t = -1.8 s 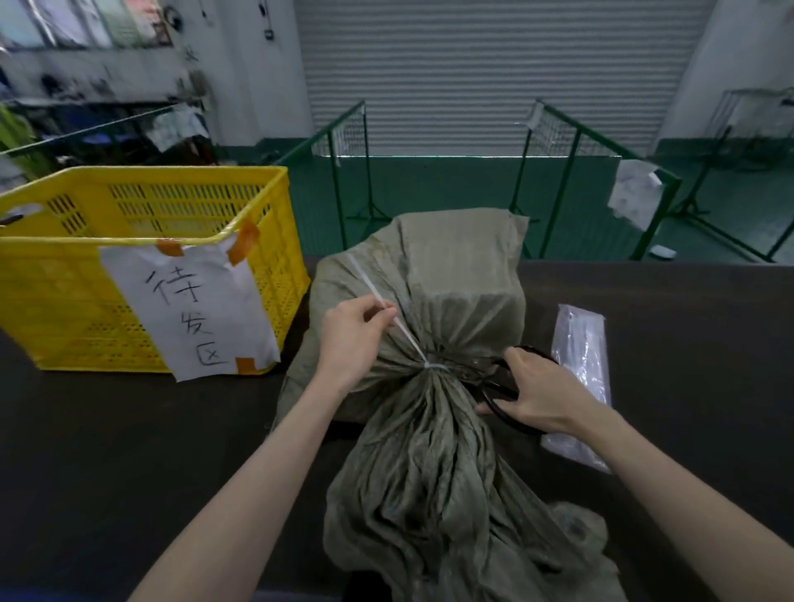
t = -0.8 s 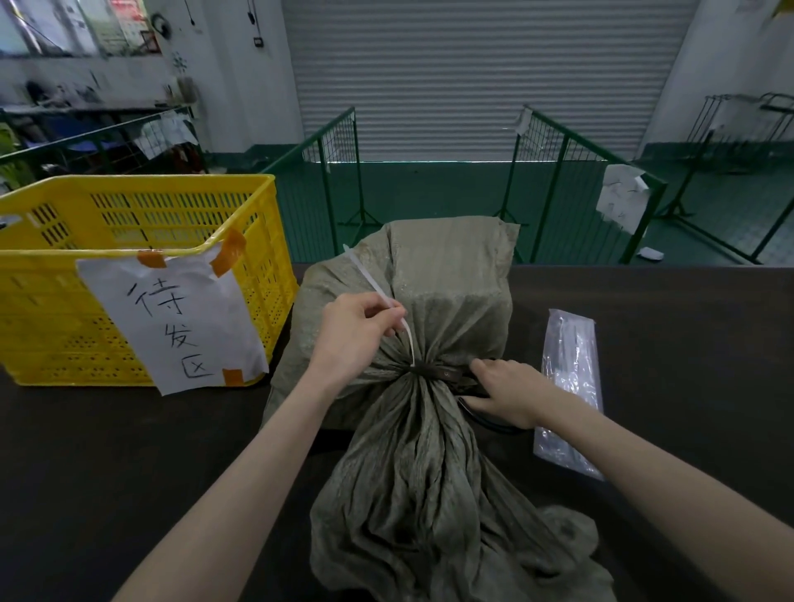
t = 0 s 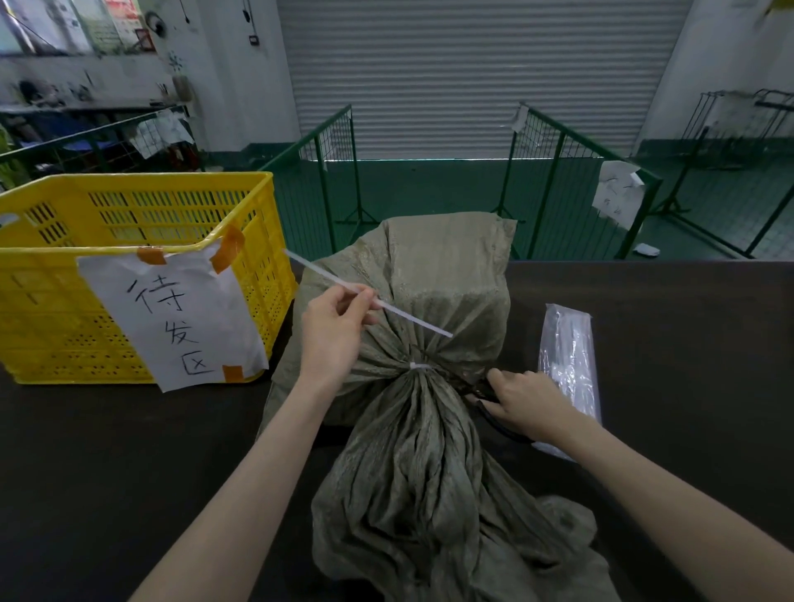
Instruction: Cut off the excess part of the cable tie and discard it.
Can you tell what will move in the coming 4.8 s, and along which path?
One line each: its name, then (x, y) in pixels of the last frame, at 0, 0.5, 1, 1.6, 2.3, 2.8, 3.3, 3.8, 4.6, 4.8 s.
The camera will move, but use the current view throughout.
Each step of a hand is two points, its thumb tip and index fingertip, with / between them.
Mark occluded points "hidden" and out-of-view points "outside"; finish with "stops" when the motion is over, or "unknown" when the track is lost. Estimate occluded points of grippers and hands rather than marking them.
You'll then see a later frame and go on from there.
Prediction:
white cable tie tail: (370, 298) (385, 356) (448, 408) (533, 456) (323, 556) outside outside outside hidden hidden
black scissors: (484, 395) (548, 411) (529, 446) (546, 455) stops
left hand: (365, 290)/(376, 293) (382, 351)/(393, 351) (445, 399)/(452, 407) (538, 458)/(542, 468) (365, 597)/outside outside outside outside outside outside
right hand: (467, 395)/(494, 382) (549, 418)/(567, 436) (543, 444)/(539, 446) (596, 555)/outside outside outside outside outside outside outside

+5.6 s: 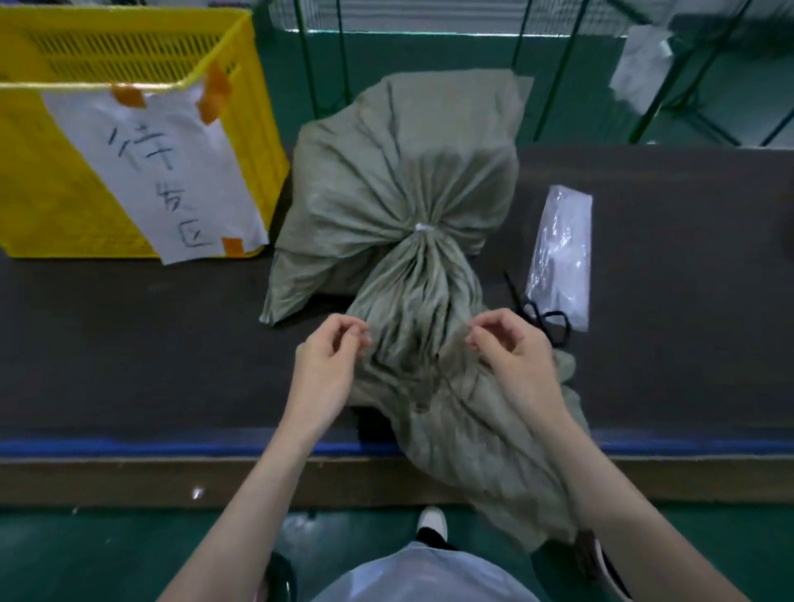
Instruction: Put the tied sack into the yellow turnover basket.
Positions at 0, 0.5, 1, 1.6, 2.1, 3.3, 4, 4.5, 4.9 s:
gray-green woven sack: (422, 242) (422, 242) (420, 251) (414, 247) (410, 235) (403, 229) (406, 223) (430, 222) (429, 231)
left hand: (354, 325)/(370, 332) (416, 258)/(383, 261) (433, 256)/(429, 270) (422, 258)/(400, 255) (443, 310)/(365, 273) (338, 146)/(284, 81) (275, 108)/(252, 77) (345, 92)/(286, 58) (366, 166)/(321, 125)
right hand: (471, 330)/(466, 331) (449, 289)/(469, 271) (414, 308)/(422, 275) (434, 249)/(412, 219) (421, 220)/(411, 204) (420, 97)/(426, 81) (425, 98)/(434, 78) (445, 108)/(448, 77) (438, 128)/(460, 119)

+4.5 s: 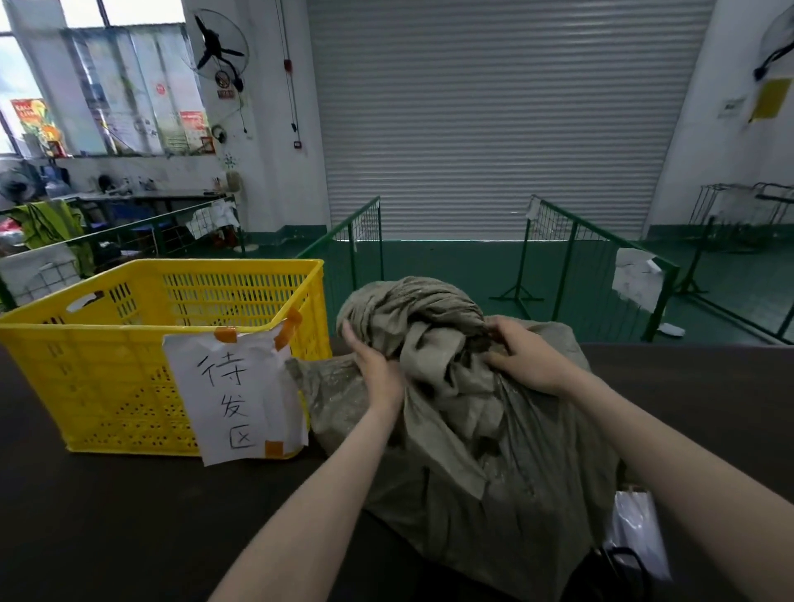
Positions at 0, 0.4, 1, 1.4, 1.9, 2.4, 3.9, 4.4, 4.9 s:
gray-green woven sack: (465, 428) (469, 434) (487, 404) (449, 236) (193, 125) (75, 191) (128, 289) (146, 292) (144, 295)
left hand: (395, 342)/(351, 317) (409, 396)/(371, 358) (419, 349)/(378, 314) (388, 176)/(336, 136) (122, 55)/(52, 10) (17, 133)/outside (85, 278)/(97, 266) (133, 316)/(139, 314) (141, 318)/(139, 324)
right hand: (478, 355)/(478, 328) (473, 371)/(491, 361) (528, 317)/(520, 320) (534, 151)/(554, 146) (262, 6)/(267, 20) (130, 114)/(128, 116) (199, 302)/(202, 277) (221, 306)/(210, 287) (226, 301)/(218, 302)

